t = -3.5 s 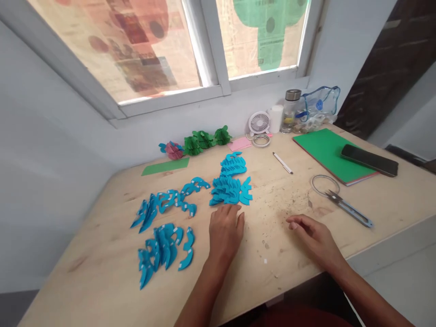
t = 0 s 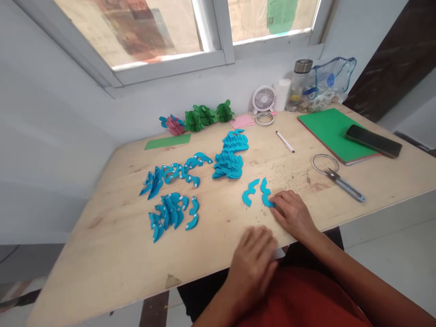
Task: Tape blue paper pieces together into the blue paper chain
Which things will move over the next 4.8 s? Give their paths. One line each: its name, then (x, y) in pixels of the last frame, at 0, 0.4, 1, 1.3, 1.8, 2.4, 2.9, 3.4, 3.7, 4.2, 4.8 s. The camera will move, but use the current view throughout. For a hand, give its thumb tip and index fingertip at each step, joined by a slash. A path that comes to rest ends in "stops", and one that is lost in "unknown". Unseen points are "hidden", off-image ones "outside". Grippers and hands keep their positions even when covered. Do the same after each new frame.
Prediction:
blue wavy paper piece: (265, 193) (264, 196) (264, 193) (261, 199) (263, 209) (263, 211) (255, 202) (263, 201) (263, 201) (270, 203) (256, 204)
thread snips with blue handles: (343, 184) (343, 184) (343, 184) (343, 184) (333, 173) (337, 181) (290, 199) (278, 200) (277, 200) (280, 201) (297, 190)
left hand: (273, 262)/(281, 249) (253, 222)/(253, 229) (256, 215)/(259, 213) (263, 205)/(266, 205) (267, 204)/(269, 199) (270, 206)/(271, 204) (269, 203)/(266, 200) (267, 203)/(270, 199) (268, 203)/(269, 200) (268, 206)/(273, 201) (269, 207)/(268, 207)
right hand: (274, 206)/(270, 203) (274, 210)/(271, 210) (272, 205)/(270, 208) (276, 212)/(270, 212) (320, 188)/(318, 181) (329, 180)/(333, 177) (285, 201)/(285, 195) (274, 203)/(272, 198) (274, 203)/(271, 197) (275, 204)/(273, 198) (294, 194)/(294, 188)

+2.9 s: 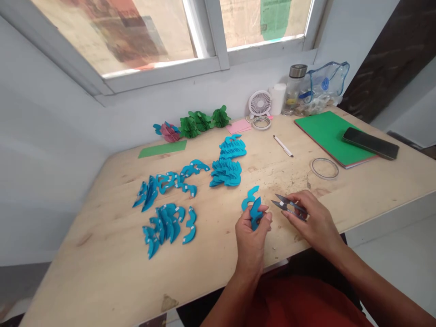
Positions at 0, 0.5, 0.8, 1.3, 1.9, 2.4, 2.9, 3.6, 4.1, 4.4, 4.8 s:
blue wavy paper piece: (255, 213) (264, 211) (264, 210) (270, 212) (256, 215) (262, 228) (262, 232) (263, 234) (270, 231) (274, 234) (276, 237)
thread snips with blue handles: (292, 207) (279, 209) (278, 209) (281, 210) (298, 198) (339, 180) (339, 184) stops
left hand: (270, 213)/(267, 209) (268, 212)/(271, 208) (268, 212)/(270, 208) (269, 215)/(274, 210) (271, 217)/(269, 217) (274, 223)/(269, 220) (274, 227)/(271, 226) (265, 218)/(276, 224) (270, 220)/(274, 222) (274, 223)/(275, 222) (274, 223)/(275, 225)
right hand: (287, 210)/(286, 203) (275, 212)/(273, 207) (275, 212)/(272, 206) (277, 213)/(273, 207) (295, 201)/(294, 195) (331, 180)/(335, 175) (279, 225)/(270, 225) (280, 221)/(282, 227) (276, 216)/(280, 220) stops

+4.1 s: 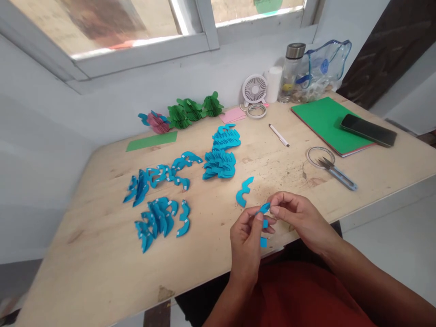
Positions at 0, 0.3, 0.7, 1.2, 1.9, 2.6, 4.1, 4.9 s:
blue wavy paper piece: (264, 223) (268, 225) (270, 228) (272, 229) (270, 230) (271, 229) (274, 228) (264, 222)
left hand: (264, 212)/(268, 214) (268, 215)/(269, 213) (268, 215)/(269, 217) (270, 214)/(271, 220) (270, 216)/(270, 222) (272, 216)/(271, 222) (274, 220)/(276, 221) (267, 212)/(264, 217)
right hand: (270, 208)/(274, 212) (268, 208)/(272, 212) (267, 209)/(271, 212) (268, 211)/(271, 212) (269, 211)/(273, 213) (269, 211)/(273, 213) (272, 206)/(275, 217) (330, 173)/(334, 171)

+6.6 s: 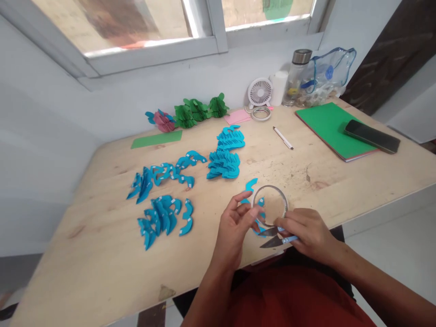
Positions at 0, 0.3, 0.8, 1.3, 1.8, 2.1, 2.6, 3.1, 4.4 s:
thread snips with blue handles: (281, 238) (300, 222) (312, 199) (344, 195) (347, 188) (340, 181) (326, 198) (327, 197) (323, 195)
thin white tape roll: (270, 206) (264, 210) (275, 211) (315, 210) (301, 216) (299, 209) (295, 209) (300, 210) (298, 214)
left hand: (258, 208)/(252, 195) (260, 212)/(256, 200) (270, 211)/(265, 202) (280, 206)/(272, 186) (303, 223)/(298, 200) (292, 213)/(298, 205) (289, 214)/(289, 207) (293, 216)/(293, 212) (291, 218)/(292, 213)
right hand: (280, 230)/(276, 230) (290, 219)/(283, 208) (288, 208)/(286, 202) (308, 207)/(310, 211) (312, 198)/(314, 202) (314, 188)/(310, 189) (318, 192)/(304, 210) (316, 194)/(302, 214) (312, 199)/(300, 215)

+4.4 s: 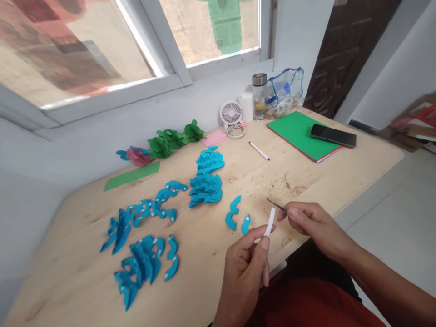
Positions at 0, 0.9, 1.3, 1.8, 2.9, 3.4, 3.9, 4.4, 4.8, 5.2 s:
thread snips with blue handles: (284, 210) (283, 214) (282, 216) (281, 222) (280, 223) (281, 221) (280, 221) stops
left hand: (269, 235)/(274, 227) (269, 232)/(274, 225) (261, 232)/(266, 224) (265, 235)/(271, 230) (262, 234)/(271, 230) (263, 236)/(271, 231) (259, 235)/(267, 230) (264, 234)/(271, 235) stops
right hand: (285, 210)/(281, 227) (280, 219)/(276, 226) (279, 225)/(276, 223) (277, 229)/(275, 232) (278, 229)/(277, 234) (279, 229)/(276, 227) (276, 230)/(274, 227) (273, 232)/(271, 232) (273, 230)/(272, 230) (275, 230)/(274, 229)

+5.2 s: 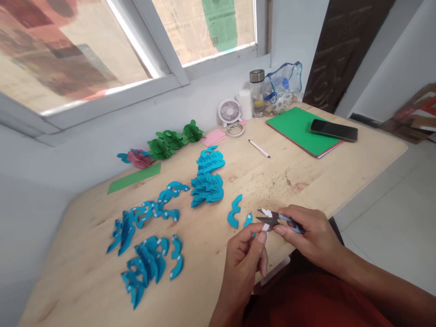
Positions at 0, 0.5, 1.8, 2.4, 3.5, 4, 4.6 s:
thread snips with blue handles: (279, 219) (281, 220) (288, 214) (322, 191) (298, 204) (286, 218) (283, 227)
thin white tape roll: (264, 234) (258, 231) (268, 223) (269, 185) (292, 158) stops
left hand: (266, 232)/(275, 230) (255, 232)/(261, 227) (269, 220)/(273, 216) (285, 193)/(286, 177) (279, 192)/(286, 199) (269, 207)/(271, 212) (264, 218)/(267, 223)
right hand: (277, 227)/(276, 226) (277, 228)/(277, 225) (288, 217)/(288, 217) (322, 195)/(319, 192) (299, 209)/(300, 205) (286, 225)/(288, 217) (282, 236)/(286, 226)

